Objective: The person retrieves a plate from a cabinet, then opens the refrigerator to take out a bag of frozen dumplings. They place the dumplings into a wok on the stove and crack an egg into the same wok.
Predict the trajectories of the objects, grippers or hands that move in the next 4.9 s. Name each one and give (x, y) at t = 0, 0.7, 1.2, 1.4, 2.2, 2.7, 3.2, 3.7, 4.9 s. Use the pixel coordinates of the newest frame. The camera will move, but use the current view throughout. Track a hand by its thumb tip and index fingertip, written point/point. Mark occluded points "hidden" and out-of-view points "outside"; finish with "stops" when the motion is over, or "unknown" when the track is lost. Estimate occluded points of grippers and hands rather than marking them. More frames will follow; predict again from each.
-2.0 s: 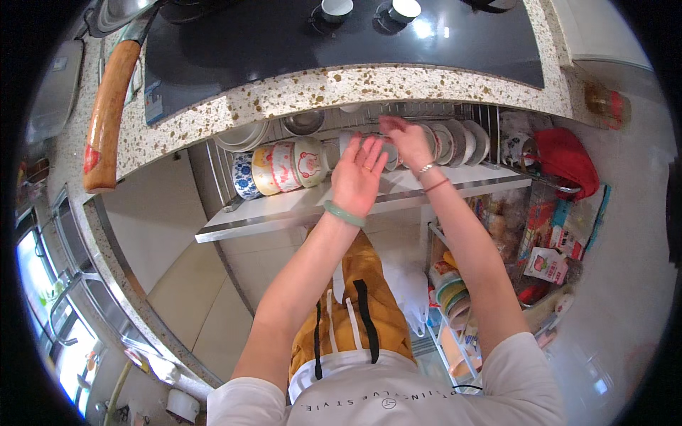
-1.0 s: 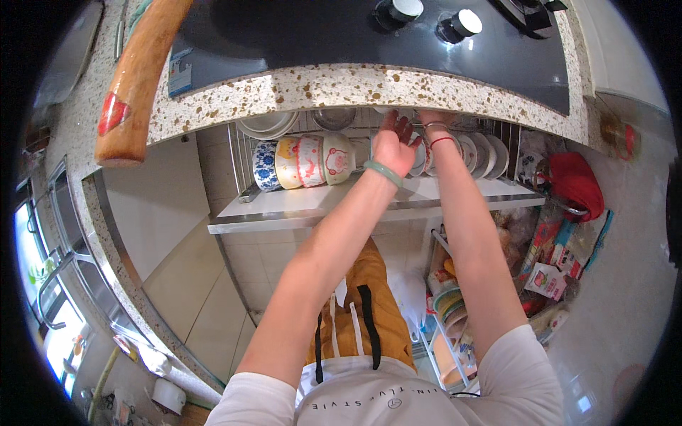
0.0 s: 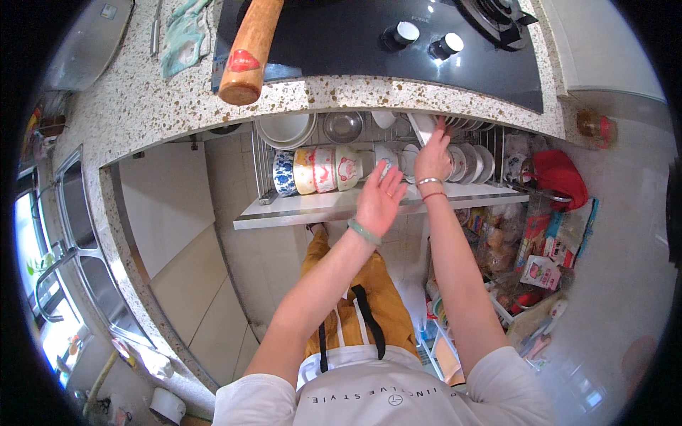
white plate with deer pattern: (422, 127) (405, 200) (232, 170) (176, 143) (144, 97) (144, 97) (143, 98) (125, 99) (125, 99)
pull-out dish rack drawer: (355, 194) (355, 194) (355, 194) (355, 194) (355, 194) (355, 194) (355, 194) (355, 194) (392, 187)
left hand: (378, 168)/(386, 161) (343, 183)/(351, 172) (162, 196)/(173, 173) (121, 177)/(130, 156) (105, 111)/(120, 100) (107, 108)/(121, 97) (106, 112)/(120, 102) (177, 157)/(199, 145) (361, 207)/(372, 212)
right hand: (430, 148)/(443, 121) (433, 218)/(421, 203) (278, 152)/(281, 152) (218, 121)/(227, 120) (175, 88)/(184, 86) (170, 87)/(184, 84) (172, 85)/(177, 89) (260, 107)/(249, 108) (449, 198)/(434, 195)

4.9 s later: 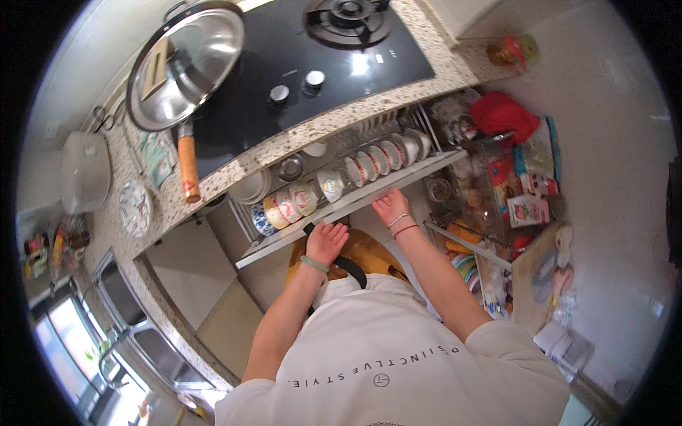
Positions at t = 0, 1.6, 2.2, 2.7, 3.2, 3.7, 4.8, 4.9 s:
left hand: (321, 222)/(333, 222) (254, 182)/(264, 175) (251, 183)/(267, 170) (259, 183)/(273, 173) (249, 184)/(259, 170) (240, 228)/(241, 209) (223, 377)/(213, 370) (228, 386)/(217, 381)
right hand: (392, 185)/(382, 187) (371, 127)/(361, 127) (381, 116)/(360, 115) (379, 120)/(358, 120) (324, 139)/(304, 145) (293, 158)/(275, 165) (205, 340)/(202, 347) (206, 353)/(204, 360)

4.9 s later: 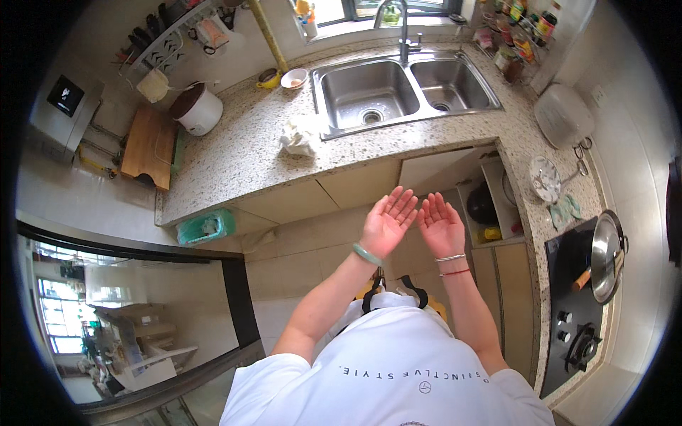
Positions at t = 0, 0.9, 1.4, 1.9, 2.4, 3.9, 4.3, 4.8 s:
left hand: (386, 197)/(401, 189) (296, 166)/(303, 150) (244, 194)/(245, 178) (172, 279)/(169, 262) (160, 352)/(153, 339) (110, 311)/(107, 302) (109, 299)/(108, 290) (115, 284)/(114, 277)
right hand: (449, 204)/(440, 196) (356, 132)/(337, 132) (283, 140)/(268, 147) (181, 216)/(172, 227) (142, 298)/(139, 309) (107, 275)/(105, 281) (110, 270)/(107, 274) (125, 261)/(124, 263)

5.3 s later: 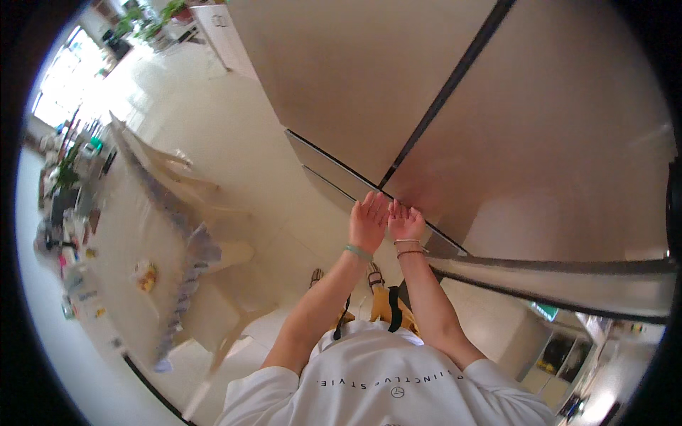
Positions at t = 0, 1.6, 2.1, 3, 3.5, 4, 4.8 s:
right refrigerator door: (543, 149) (621, 336) stops
left refrigerator door: (357, 75) (357, 75) (357, 75) outside outside outside outside
left hand: (359, 203)/(373, 193) (393, 203)/(416, 203) (373, 157)/(394, 156) (340, 164)/(364, 165) (314, 182)/(337, 184) (260, 209)/(274, 204) (429, 7)/(471, 6)
right hand: (412, 208)/(408, 202) (397, 304)/(390, 299) (454, 153)/(446, 146) (393, 174)/(385, 172) (391, 189)/(379, 190) (452, 136)/(441, 127) outside

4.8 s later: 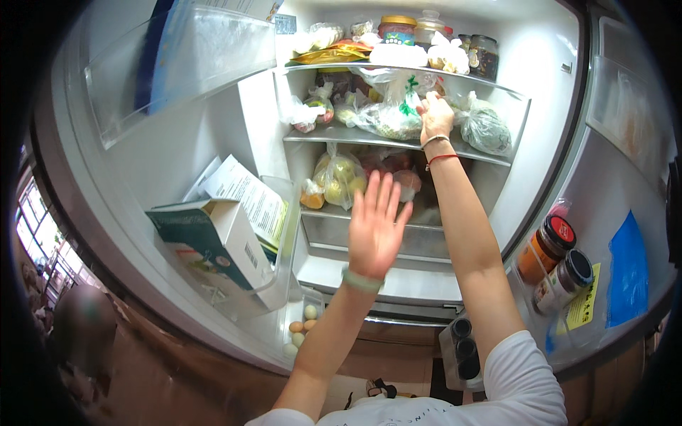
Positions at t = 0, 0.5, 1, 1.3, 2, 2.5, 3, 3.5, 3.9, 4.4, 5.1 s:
clear plastic bag of dumplings with green print: (396, 112) (390, 108) (400, 107) (414, 101) (416, 189) (400, 333) (323, 425) outside outside outside outside
left hand: (356, 197)/(376, 179) (364, 138)/(375, 130) (361, 133)/(363, 128) (361, 131)/(363, 130) (350, 218)/(367, 210) (349, 331)/(363, 322) (303, 413)/(311, 402) outside (267, 408)/(262, 396) (255, 371)/(232, 359) outside/(411, 407)
right hand: (427, 95)/(425, 95) (391, 104)/(411, 106) (431, 96)/(433, 96) (446, 98)/(445, 97) (465, 173)/(464, 167) (446, 316)/(444, 300) (368, 397)/(359, 389) (309, 415)/(301, 416) (368, 411)/(353, 411) (457, 419)/(442, 413) (480, 414)/(458, 410)

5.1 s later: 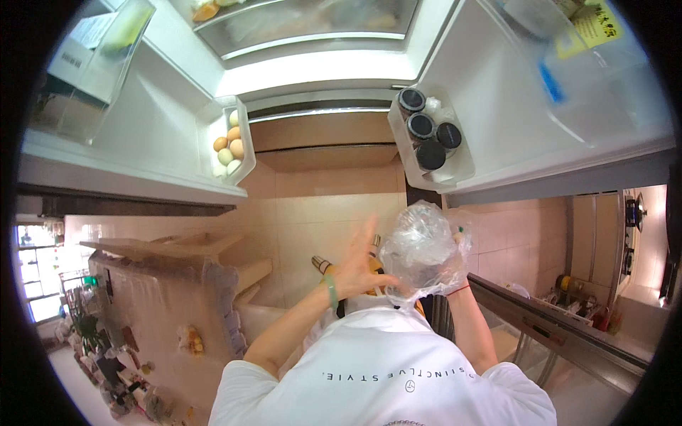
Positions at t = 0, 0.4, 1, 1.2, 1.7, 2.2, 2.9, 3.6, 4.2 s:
right refrigerator door: (543, 96) (543, 96) (543, 96) (543, 96) (543, 96) (549, 69) (488, 22) outside outside
left refrigerator door: (128, 117) (128, 117) (128, 117) (128, 117) (116, 136) (146, 106) (194, 55) (191, 25) (198, 17)
clear plastic bag of dumplings with green print: (422, 251) (342, 249) (225, 255) (215, 243) (219, 237) (241, 236) (271, 180) (269, 126) (275, 125)
left hand: (389, 271)/(368, 215) (352, 255)/(340, 225) (202, 244)/(202, 233) (189, 227)/(190, 216) (196, 226)/(197, 215) (211, 210)/(212, 199) (239, 146)/(245, 141) (257, 95)/(269, 91) (252, 93)/(275, 92)
right hand: (460, 230)/(432, 221) (356, 231)/(347, 223) (283, 214)/(267, 206) (313, 184)/(282, 177) (458, 204)/(448, 200) (508, 191)/(500, 185) (407, 159)/(388, 159) (348, 121)/(344, 117) (342, 110)/(340, 106)

